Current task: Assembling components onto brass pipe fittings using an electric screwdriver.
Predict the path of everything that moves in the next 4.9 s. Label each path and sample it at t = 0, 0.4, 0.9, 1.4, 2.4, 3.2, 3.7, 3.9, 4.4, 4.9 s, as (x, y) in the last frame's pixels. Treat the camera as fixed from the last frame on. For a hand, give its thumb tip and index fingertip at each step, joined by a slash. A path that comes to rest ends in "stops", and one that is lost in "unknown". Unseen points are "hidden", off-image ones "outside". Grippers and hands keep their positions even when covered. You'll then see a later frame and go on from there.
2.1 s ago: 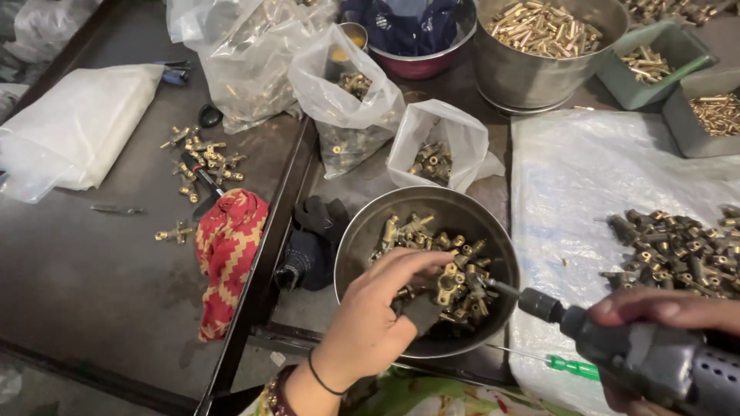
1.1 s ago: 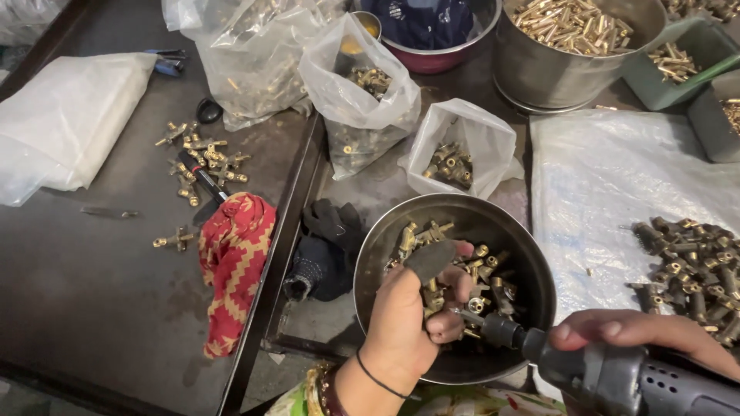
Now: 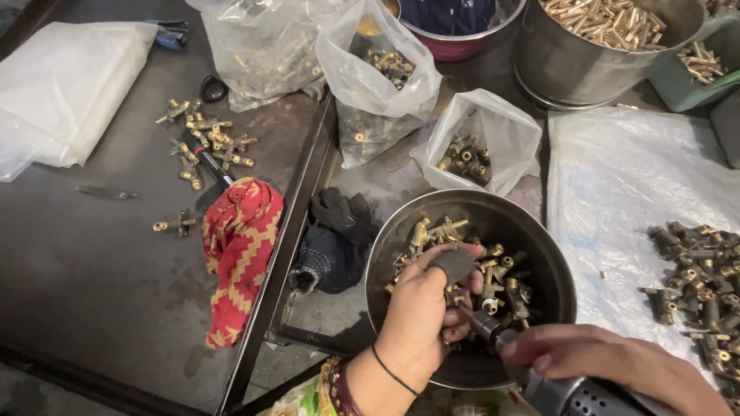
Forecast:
black and grey electric screwdriver: (572, 395) (590, 398) (637, 382) (633, 377) (638, 378) (633, 380) (678, 407) (686, 414) (683, 406) (676, 403)
brass pipe fitting: hidden hidden hidden hidden hidden (475, 272) (444, 289) (469, 291) (465, 285) (464, 287)
left hand: (454, 260)/(474, 252) (453, 270)/(475, 262) (456, 253)/(477, 263) (489, 162)/(489, 135) (431, 266)/(456, 250) (470, 298)/(488, 275) (430, 240)/(461, 266) (441, 240)/(486, 251) (437, 250)/(476, 244) (436, 255)/(472, 243)
right hand: (587, 402)/(545, 365) (591, 389)/(550, 360) (558, 378)/(569, 325) (544, 385)/(549, 330) (548, 386)/(559, 329) (548, 389)/(555, 331) outside/(654, 354) outside/(679, 356) outside/(664, 352) outside/(653, 350)

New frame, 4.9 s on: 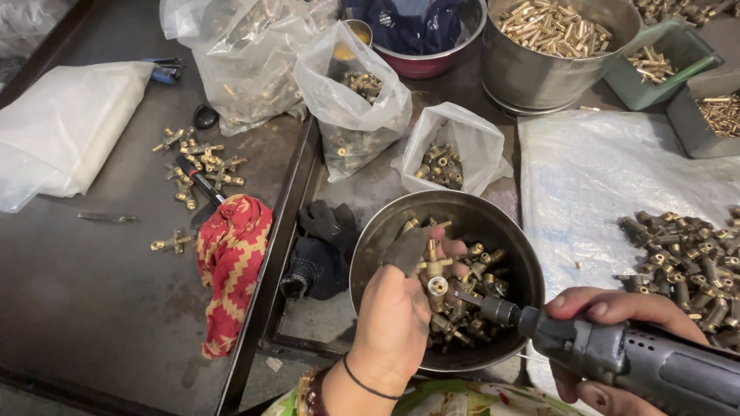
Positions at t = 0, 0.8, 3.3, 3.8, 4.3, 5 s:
black and grey electric screwdriver: (619, 354) (597, 368) hidden hidden (589, 363) (590, 366)
brass pipe fitting: (435, 272) (441, 285) (418, 262) (418, 260) (425, 260) hidden
left hand: (408, 243)/(441, 232) (437, 245)/(451, 246) (425, 230)/(436, 246) (423, 221)/(443, 230) (422, 226)/(451, 233) (427, 239)/(437, 225)
right hand: (577, 379)/(597, 310) (604, 375)/(581, 325) unknown

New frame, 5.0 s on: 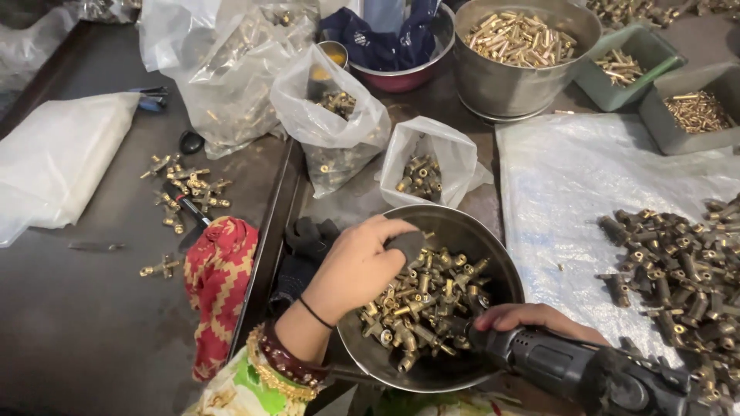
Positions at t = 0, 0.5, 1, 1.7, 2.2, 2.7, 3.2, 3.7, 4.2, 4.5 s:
brass pipe fitting: hidden hidden hidden hidden hidden hidden hidden (422, 274) (418, 145) (418, 145)
left hand: (403, 249)/(413, 236) (396, 245)/(426, 218) (393, 259)/(404, 225) (410, 236)/(425, 247) (382, 150)/(396, 147) (414, 272)/(428, 262) (395, 264)/(403, 253) (391, 283)/(413, 264) (416, 243)/(420, 232) (413, 246)/(424, 229)

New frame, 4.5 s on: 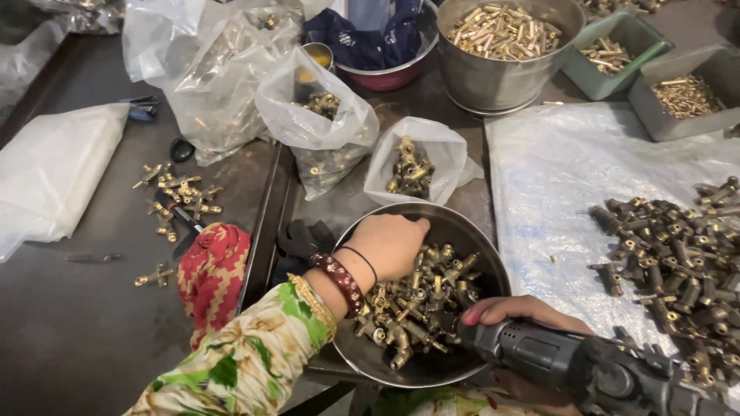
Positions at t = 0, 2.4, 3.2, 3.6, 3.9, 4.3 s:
black and grey electric screwdriver: (553, 357) (540, 328) (551, 338) (549, 335) stops
brass pipe fitting: hidden (397, 294) (356, 274) hidden hidden hidden
left hand: (404, 249)/(416, 232) (381, 266)/(389, 247) (355, 230)/(356, 204) (401, 291)/(390, 280) (406, 184)/(405, 160) (404, 258)/(411, 250)
right hand: (497, 369)/(487, 318) (606, 338)/(613, 279) (500, 356)/(498, 302) (485, 358)/(483, 309) (485, 357)/(482, 309) (485, 352)/(484, 306)

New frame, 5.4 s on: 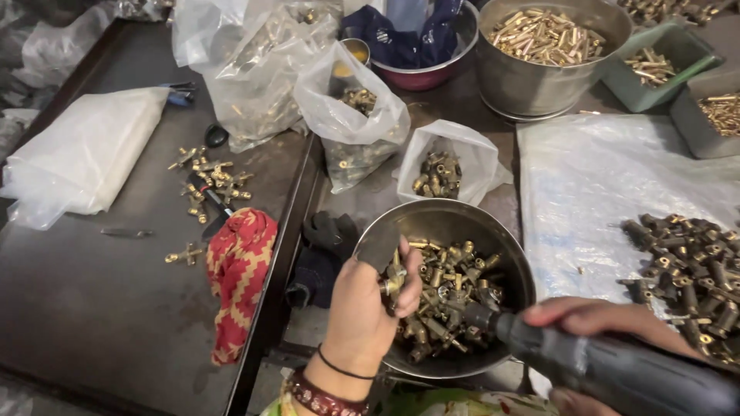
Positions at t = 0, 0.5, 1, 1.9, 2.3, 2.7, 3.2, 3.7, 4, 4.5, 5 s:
black and grey electric screwdriver: (595, 361) hidden hidden (579, 360) (568, 367) (575, 349) (581, 348) (576, 348) (572, 344) (570, 346) (576, 359)
brass pipe fitting: (393, 281) (428, 288) (431, 289) (431, 292) (436, 293) (409, 282) hidden hidden hidden hidden hidden
left hand: (384, 237)/(403, 251) (421, 254)/(434, 254) (418, 268)/(428, 251) (420, 268)/(426, 251) (425, 264)/(434, 254) (395, 245)/(414, 244) (426, 285)/(414, 277) (456, 202)/(447, 190) (419, 263)/(427, 248) (388, 315)/(402, 303) (390, 255)/(409, 263)

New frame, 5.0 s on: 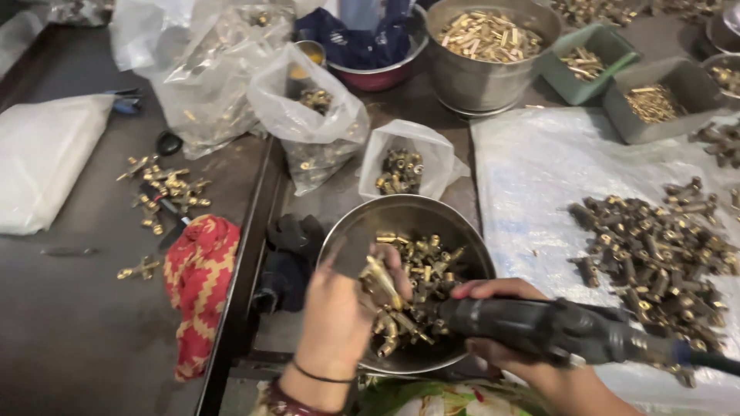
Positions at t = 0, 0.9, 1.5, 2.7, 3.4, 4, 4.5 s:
black and grey electric screwdriver: (534, 327) (535, 333) (536, 292) (538, 314) (530, 320) (524, 322) (523, 319)
brass pipe fitting: (379, 284) (370, 303) (368, 314) hidden hidden hidden hidden
brass pipe fitting: hidden hidden hidden hidden hidden (386, 266) (366, 243)
left hand: (359, 240)/(378, 247) (364, 263)/(384, 255) (377, 283)/(390, 258) (389, 274)/(378, 272) (367, 276)/(377, 267) (374, 286)/(375, 261) (370, 250)/(383, 230)
right hand: (471, 352)/(475, 301) (504, 358)/(516, 293) (539, 302)/(512, 267) (481, 328)/(488, 281) (469, 345)/(471, 299) (468, 345)/(469, 299) (474, 347)/(476, 299)

